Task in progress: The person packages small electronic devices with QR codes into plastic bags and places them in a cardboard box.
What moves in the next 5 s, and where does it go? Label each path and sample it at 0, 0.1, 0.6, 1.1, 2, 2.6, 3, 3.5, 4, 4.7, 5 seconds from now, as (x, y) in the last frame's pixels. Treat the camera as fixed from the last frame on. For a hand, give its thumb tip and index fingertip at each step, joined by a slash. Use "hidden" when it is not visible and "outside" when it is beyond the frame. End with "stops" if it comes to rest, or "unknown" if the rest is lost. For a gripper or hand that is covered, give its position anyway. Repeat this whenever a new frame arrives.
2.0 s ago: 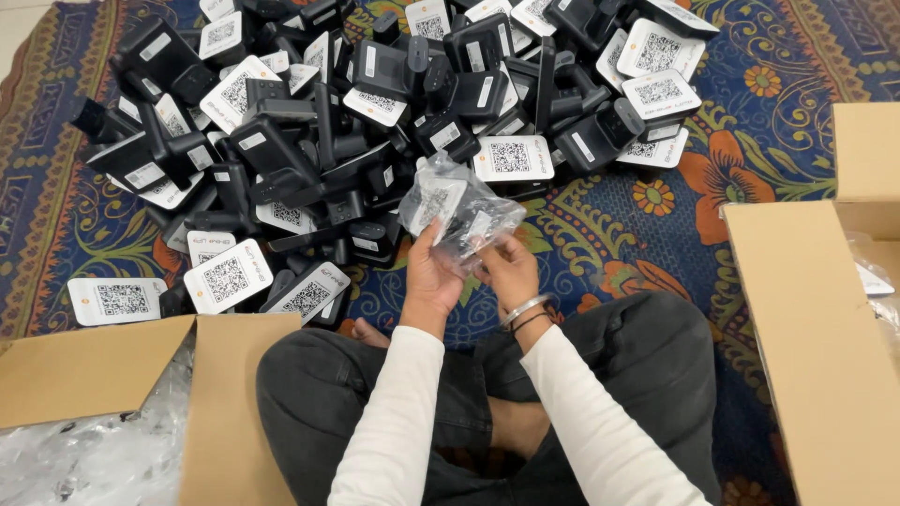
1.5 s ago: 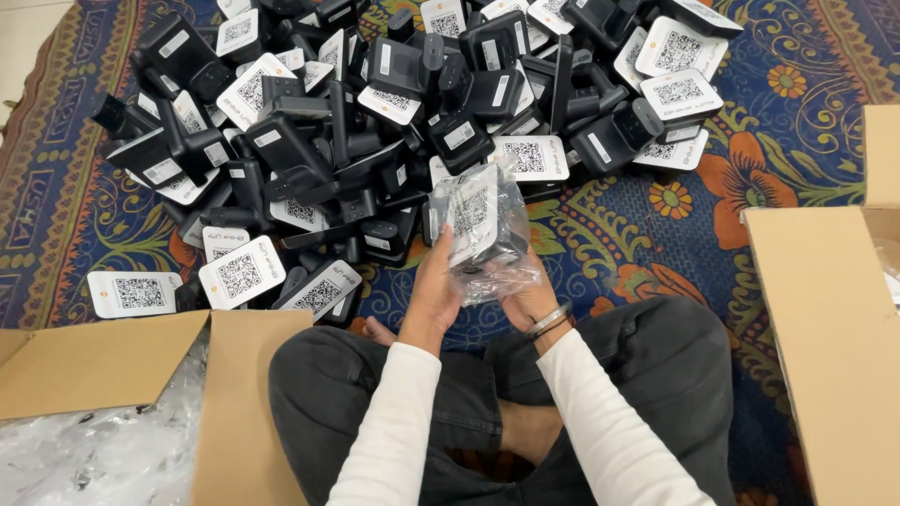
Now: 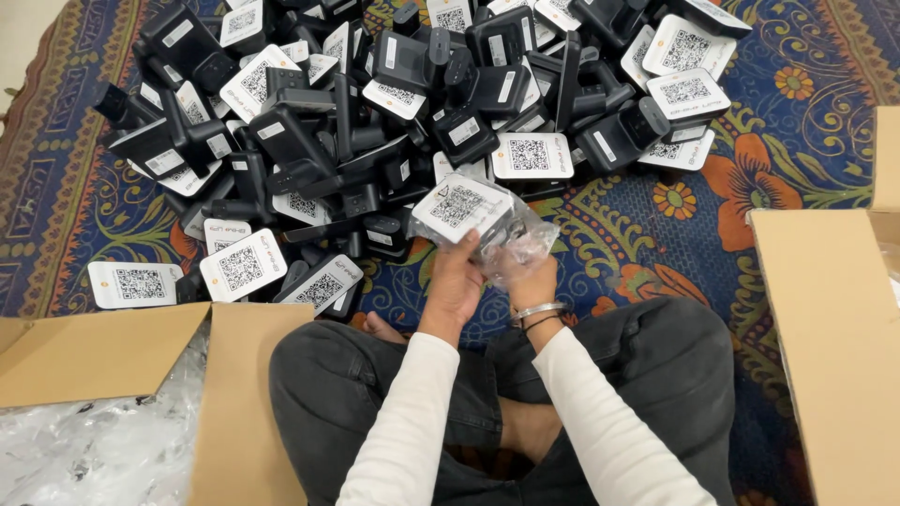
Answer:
QR code device in clear bag: (468, 215) (478, 222) (455, 220) (463, 221) (502, 221) (543, 215) (538, 217) (520, 219) (689, 226) outside outside
left hand: (474, 234)/(468, 214) (505, 249)/(480, 223) (452, 250)/(456, 220) (471, 259)/(471, 227) (472, 266)/(472, 238) (472, 242)/(440, 248) (468, 236)/(476, 232) (441, 220)/(491, 204) (643, 171)/(653, 204) outside (885, 333)/outside
right hand: (499, 251)/(500, 246) (496, 248)/(496, 243) (527, 267)/(529, 217) (501, 229)/(501, 227) (496, 279)/(498, 247) (548, 225)/(522, 213) (545, 223)/(526, 210) (540, 226)/(506, 227) (707, 238)/(692, 222) outside outside

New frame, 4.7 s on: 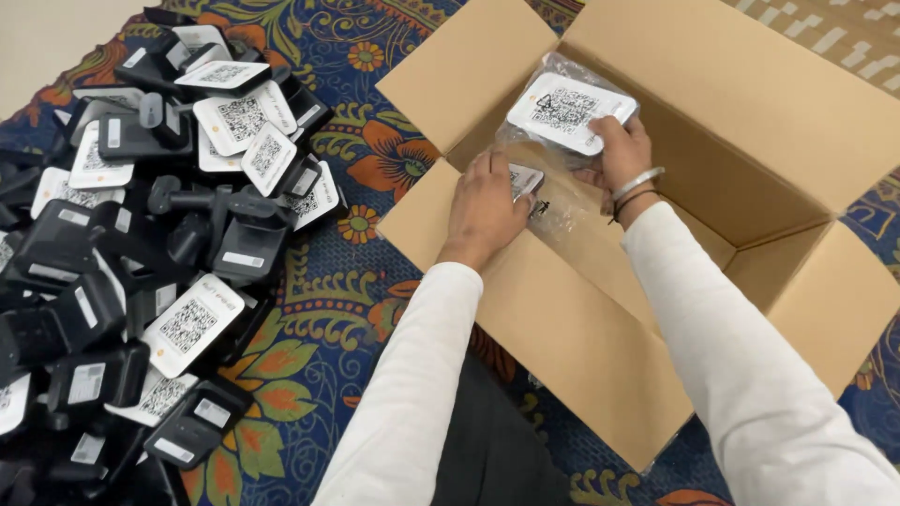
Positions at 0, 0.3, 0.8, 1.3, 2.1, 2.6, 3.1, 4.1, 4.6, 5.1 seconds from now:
QR code device in clear bag: (570, 114) (540, 158) (523, 153) stops
clear plastic bag: hidden hidden hidden hidden hidden outside outside (172, 408) (147, 442) (134, 460)
left hand: (529, 196)/(498, 145) (529, 226)/(518, 188) (437, 180)/(424, 160) (153, 408)/(144, 398) outside outside outside (107, 435)/(99, 423) outside outside
right hand: (596, 123)/(601, 114) (556, 152)/(562, 159) (454, 120)/(479, 78) (162, 401)/(168, 378) outside outside outside (206, 374)/(192, 378) (193, 353)/(193, 353) (199, 368)/(213, 374)

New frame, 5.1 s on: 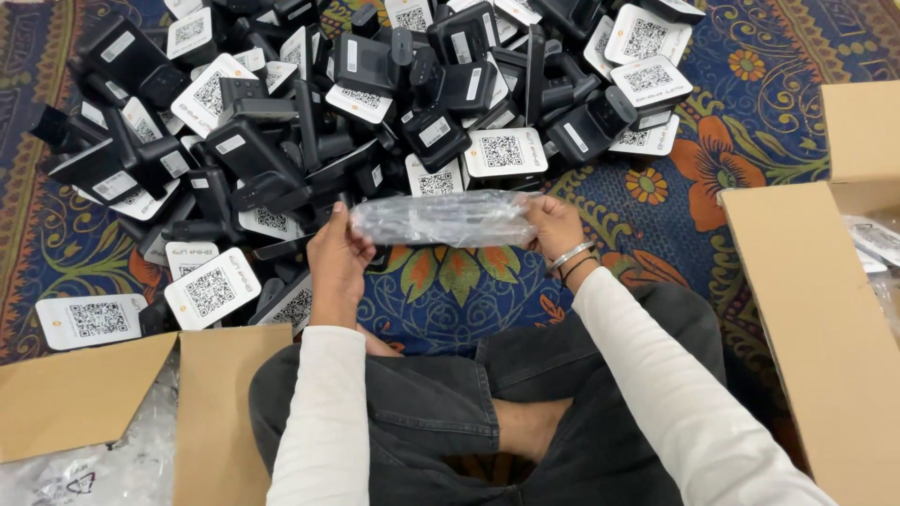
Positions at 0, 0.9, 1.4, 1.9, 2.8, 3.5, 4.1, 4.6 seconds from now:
black QR code device with white face: (427, 224) (427, 224) (427, 224) (427, 224) (427, 224) (551, 215) (522, 257) (482, 278)
clear plastic bag: (442, 221) (444, 237) (474, 196) (477, 217) (413, 229) (443, 205) (453, 200) (415, 215)
left hand: (339, 206)/(354, 223) (351, 210)/(343, 217) (497, 280)/(464, 233) (461, 252)/(457, 249) (366, 233)/(371, 223) (438, 225)/(426, 222) (452, 226)/(437, 202) (439, 208)/(450, 215)
right hand: (525, 199)/(524, 211) (510, 208)/(510, 203) (508, 251)/(500, 250) (518, 231)/(523, 223) (460, 253)/(445, 207) (590, 220)/(546, 216) (572, 259)/(533, 264) (533, 266)/(497, 272)

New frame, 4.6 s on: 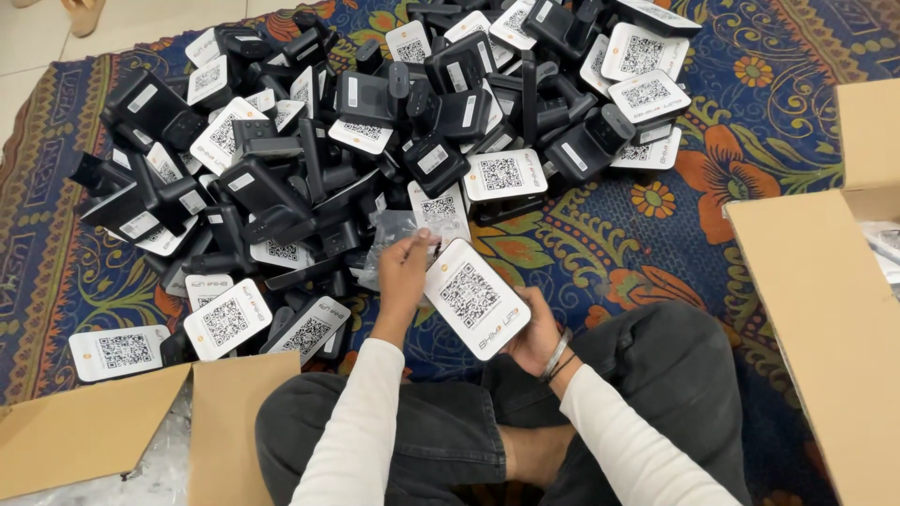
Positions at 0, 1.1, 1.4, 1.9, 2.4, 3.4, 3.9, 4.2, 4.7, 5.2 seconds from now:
black QR code device with white face: (475, 298) (481, 264) (468, 261) (465, 286) (457, 287) (448, 281) (443, 278) (441, 276) (448, 284) (485, 290)
clear plastic bag: (405, 239) (428, 231) (426, 232) (460, 263) (457, 269) (452, 266) (448, 267) (445, 266) (452, 280) (471, 277)
left hand: (426, 232)/(438, 238) (495, 296)/(484, 280) (498, 302)/(478, 276) (475, 287)/(447, 258) (446, 277)/(431, 262) (471, 290)/(423, 265) (468, 290)/(412, 262) (466, 284)/(408, 267) (464, 288)/(422, 272) (478, 284)/(476, 279)
right hand: (524, 285)/(489, 292) (515, 270)/(479, 269) (513, 267)/(479, 265) (493, 271)/(476, 286) (482, 287)/(485, 290) (484, 278)/(488, 273) (487, 284)/(483, 285) (472, 293)/(468, 291) (480, 294)/(477, 296) (480, 295)/(486, 281)

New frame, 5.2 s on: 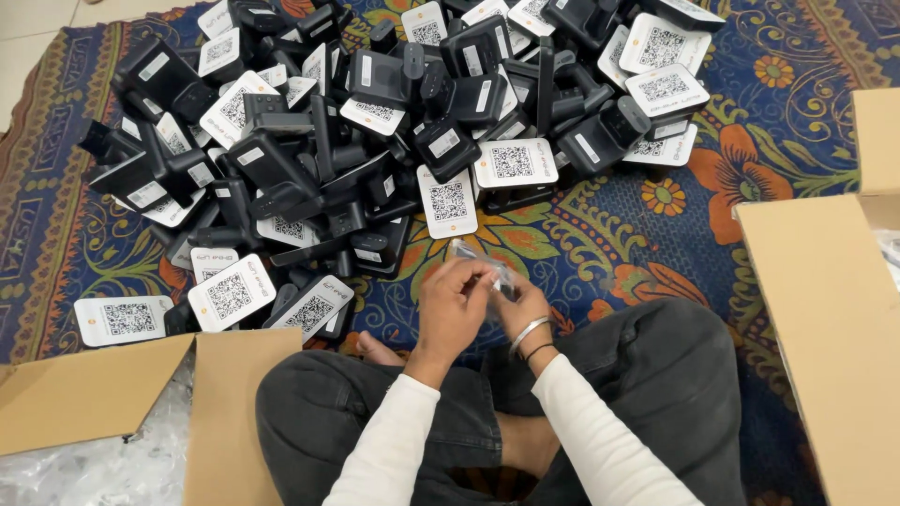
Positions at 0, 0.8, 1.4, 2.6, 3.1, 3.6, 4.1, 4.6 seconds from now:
black QR code device with white face: (495, 281) (471, 262) (417, 241) (448, 237) (463, 242) (472, 268) (474, 250) (461, 254)
clear plastic bag: (482, 267) (484, 293) (445, 264) (463, 273) (472, 263) (472, 275) (474, 253) (464, 255)
left hand: (491, 274)/(488, 268) (420, 242)/(450, 246) (400, 250)/(414, 236) (424, 247)/(439, 235) (464, 290)/(461, 251) (473, 321)/(479, 285) (470, 302)/(474, 281) (457, 286)/(452, 273)
right hand: (489, 287)/(496, 273) (505, 281)/(486, 267) (492, 306)/(497, 290) (512, 267)/(520, 240) (489, 287)/(486, 283) (502, 307)/(500, 300) (502, 285)/(500, 261) (499, 281)/(492, 265)

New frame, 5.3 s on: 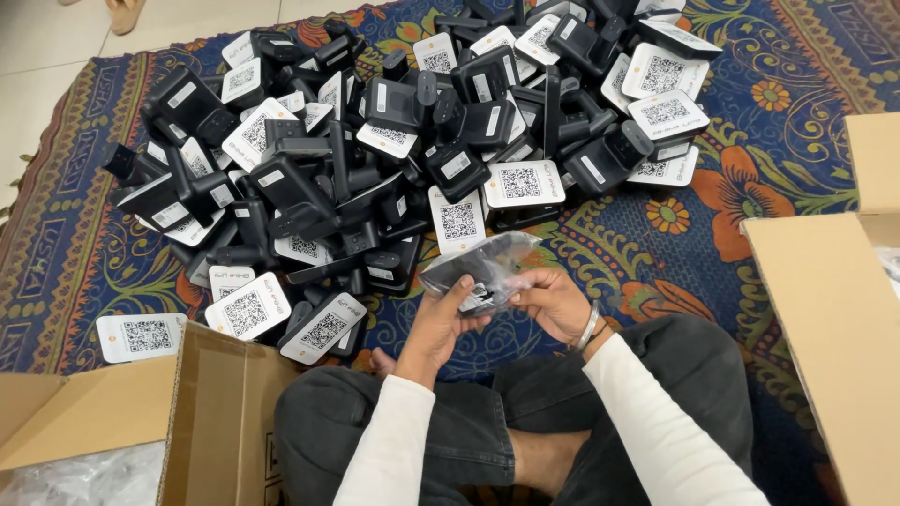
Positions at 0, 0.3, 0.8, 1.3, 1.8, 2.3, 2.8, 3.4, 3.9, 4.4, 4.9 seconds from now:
black QR code device with white face: (478, 273) (456, 238) (545, 238) outside outside outside outside outside outside outside hidden
clear plastic bag: (480, 273) (453, 238) (545, 227) outside outside outside outside outside outside outside hidden
left hand: (463, 277)/(471, 272) (479, 281)/(470, 257) (503, 242)/(509, 225) (859, 226)/(840, 233) outside outside outside outside (818, 202)/(812, 197) (523, 211)/(521, 209) (149, 279)/(155, 276)
right hand: (518, 295)/(511, 284) (522, 261)/(502, 259) (576, 242)/(566, 225) outside outside outside outside outside (893, 193)/(899, 191) (586, 208)/(584, 209) (223, 290)/(226, 286)

